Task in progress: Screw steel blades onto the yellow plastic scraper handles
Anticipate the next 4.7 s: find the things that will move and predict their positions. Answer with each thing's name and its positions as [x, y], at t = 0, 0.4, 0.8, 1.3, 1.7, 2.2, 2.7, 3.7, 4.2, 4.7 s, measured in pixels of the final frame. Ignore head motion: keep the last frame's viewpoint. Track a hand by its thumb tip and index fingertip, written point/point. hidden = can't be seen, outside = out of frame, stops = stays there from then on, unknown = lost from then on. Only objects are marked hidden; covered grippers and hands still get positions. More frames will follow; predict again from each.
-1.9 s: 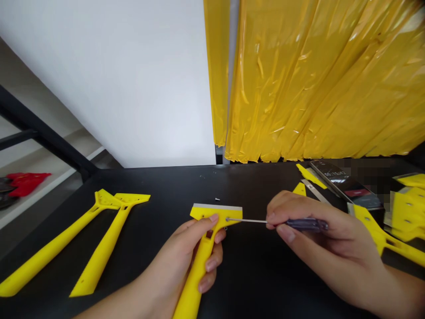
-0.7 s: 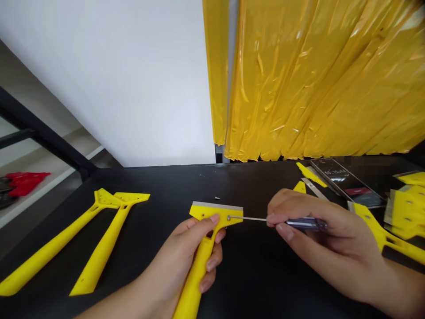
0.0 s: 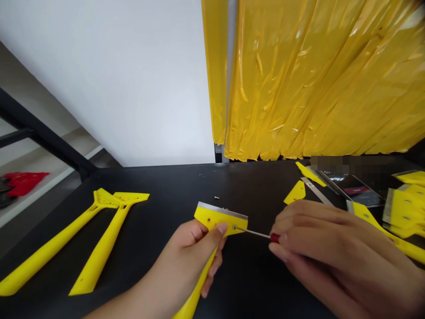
yellow scraper with steel blade: [210, 253] [202, 252] [201, 252] [199, 252] [199, 250] [197, 249] [195, 249] [189, 245] hidden hidden
screwdriver with dark red handle: [279, 238] [274, 236] [272, 232] [270, 234] [267, 230] [266, 228] [263, 224] [263, 228] [259, 223] [255, 230]
small steel screw: [234, 228] [227, 220] [226, 219] [225, 218] [224, 215] [223, 215] [221, 212] [217, 206] hidden hidden
left hand: [226, 220]/[219, 251] [223, 217]/[213, 250] [222, 216]/[211, 248] [220, 214]/[209, 249] [219, 211]/[209, 246] [219, 211]/[206, 248] [218, 210]/[205, 245] [214, 208]/[201, 246] unknown
right hand: [283, 252]/[274, 256] [271, 239]/[278, 245] [267, 242]/[279, 246] [267, 235]/[279, 247] [265, 229]/[273, 238] [265, 231]/[278, 243] [264, 230]/[260, 228] [266, 232]/[261, 234] [257, 217]/[259, 237] [259, 234]/[257, 252]

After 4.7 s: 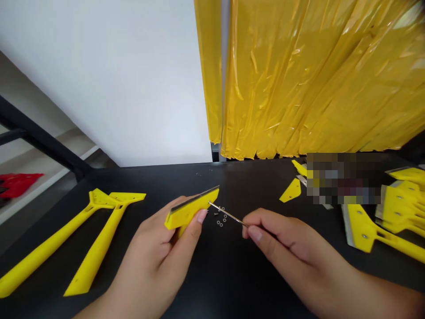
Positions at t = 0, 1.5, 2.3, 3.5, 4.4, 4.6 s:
yellow scraper with steel blade: hidden [183, 233] [214, 258] [183, 227] [184, 223] [185, 223]
screwdriver with dark red handle: [250, 227] [244, 215] [258, 209] [246, 183] [236, 197] [236, 197]
small steel screw: hidden [208, 191] [251, 243] [208, 188] stops
right hand: [253, 231]/[251, 249] [237, 214]/[234, 220] [235, 207]/[236, 224] [246, 193]/[239, 184] [236, 202]/[230, 198] [236, 202]/[230, 198]

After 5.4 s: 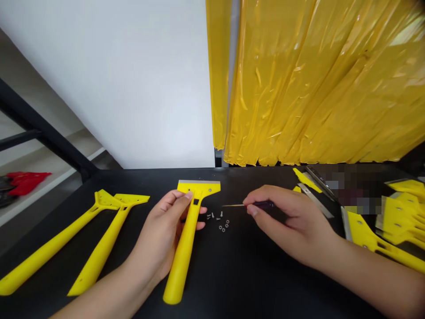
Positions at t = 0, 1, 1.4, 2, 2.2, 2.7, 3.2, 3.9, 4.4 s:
yellow scraper with steel blade: [189, 227] [191, 229] [188, 226] [208, 248] [208, 251] [208, 251] [207, 250] [203, 250] [197, 245]
screwdriver with dark red handle: [251, 205] [238, 216] [241, 212] [257, 202] [255, 205] [255, 204] [255, 204] [255, 203] [252, 221]
small steel screw: [210, 191] [212, 191] [208, 189] [236, 218] [238, 221] [238, 221] [237, 219] [235, 218] hidden
small steel screw: hidden [212, 214] [214, 212] [211, 208] [210, 212] [212, 210] [211, 209] [211, 209] [207, 206]
left hand: [196, 196]/[194, 198] [199, 197]/[195, 198] [195, 194]/[190, 197] [212, 215]/[216, 214] [214, 217]/[219, 216] [214, 216]/[220, 215] [213, 214]/[220, 213] [213, 211]/[213, 218] [211, 210]/[210, 218]
right hand: [252, 209]/[245, 208] [240, 222]/[231, 220] [244, 217]/[235, 215] [261, 207]/[256, 201] [258, 208]/[253, 203] [259, 207]/[253, 202] [257, 207]/[253, 203] [259, 204]/[255, 202] [258, 226]/[258, 229]

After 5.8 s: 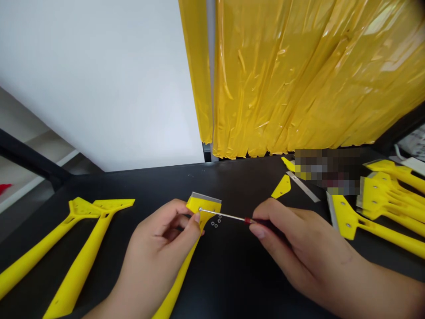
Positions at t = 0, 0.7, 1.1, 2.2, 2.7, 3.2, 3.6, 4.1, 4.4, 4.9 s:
yellow scraper with steel blade: [189, 250] [190, 251] [193, 253] [198, 251] [197, 253] [197, 254] [199, 256] [199, 257] stops
screwdriver with dark red handle: [249, 222] [248, 220] [247, 223] [306, 163] [320, 148] [319, 149] [301, 152] [262, 224] [256, 230] [256, 231]
small steel screw: [200, 210] [200, 210] [202, 213] [204, 214] [204, 214] [204, 215] [206, 216] [207, 215] [209, 218] [211, 220]
left hand: [201, 215]/[199, 226] [202, 215]/[200, 225] [203, 220]/[202, 228] [207, 220]/[200, 224] [207, 221]/[201, 226] [206, 220]/[202, 228] [210, 221]/[206, 230] [213, 218]/[203, 227] [214, 223]/[210, 229] [216, 227]/[213, 233]

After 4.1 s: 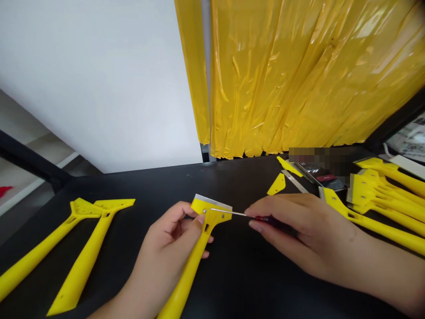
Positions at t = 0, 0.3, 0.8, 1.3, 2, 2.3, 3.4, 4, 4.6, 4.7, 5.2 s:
yellow scraper with steel blade: [198, 249] [199, 249] [201, 248] [202, 248] [203, 247] [202, 247] [199, 245] [202, 244] [203, 244] [201, 246] [208, 248]
screwdriver with dark red handle: [256, 217] [250, 223] [250, 224] [247, 224] [245, 220] [248, 219] [247, 215] [247, 218] [248, 228] [247, 226] [253, 217]
left hand: [210, 213]/[202, 222] [211, 217]/[208, 224] [213, 221]/[211, 227] [208, 221]/[203, 235] [205, 221]/[201, 231] [204, 221]/[202, 225] [202, 217]/[201, 212] [204, 219]/[203, 215] [204, 222]/[201, 234] [205, 226]/[205, 230] [191, 204]/[188, 210]
right hand: [260, 226]/[248, 223] [255, 231]/[244, 228] [255, 231]/[243, 228] [244, 227]/[249, 236] [246, 228]/[245, 237] [241, 226]/[249, 224] [253, 220]/[249, 222] [249, 224]/[254, 229] [249, 237]/[262, 247] [246, 229]/[262, 243] [262, 234]/[222, 223]

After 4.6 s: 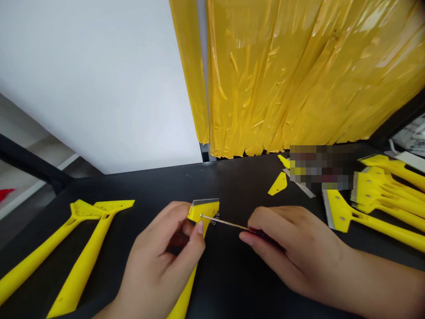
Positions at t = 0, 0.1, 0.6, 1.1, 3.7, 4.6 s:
yellow scraper with steel blade: [196, 253] [194, 255] [203, 255] [273, 238] [363, 261] [363, 261]
screwdriver with dark red handle: [247, 229] [246, 228] [253, 218] [280, 215] hidden [244, 217]
yellow plastic scraper handle: [89, 250] [89, 250] [89, 250] [89, 250] [165, 263] [189, 262]
yellow plastic clamp plate: [278, 183] [278, 183] [278, 183] [278, 183] [278, 183] [241, 236]
steel blade: [299, 183] [299, 183] [299, 183] [299, 183] hidden [249, 203]
left hand: [202, 225]/[199, 237] [203, 228]/[203, 233] [189, 206]/[186, 212] [219, 228]/[220, 212] [189, 204]/[190, 233] [202, 203]/[205, 218]
right hand: [248, 239]/[262, 250] [245, 231]/[262, 246] [263, 236]/[220, 225] [277, 241]/[281, 246] unknown

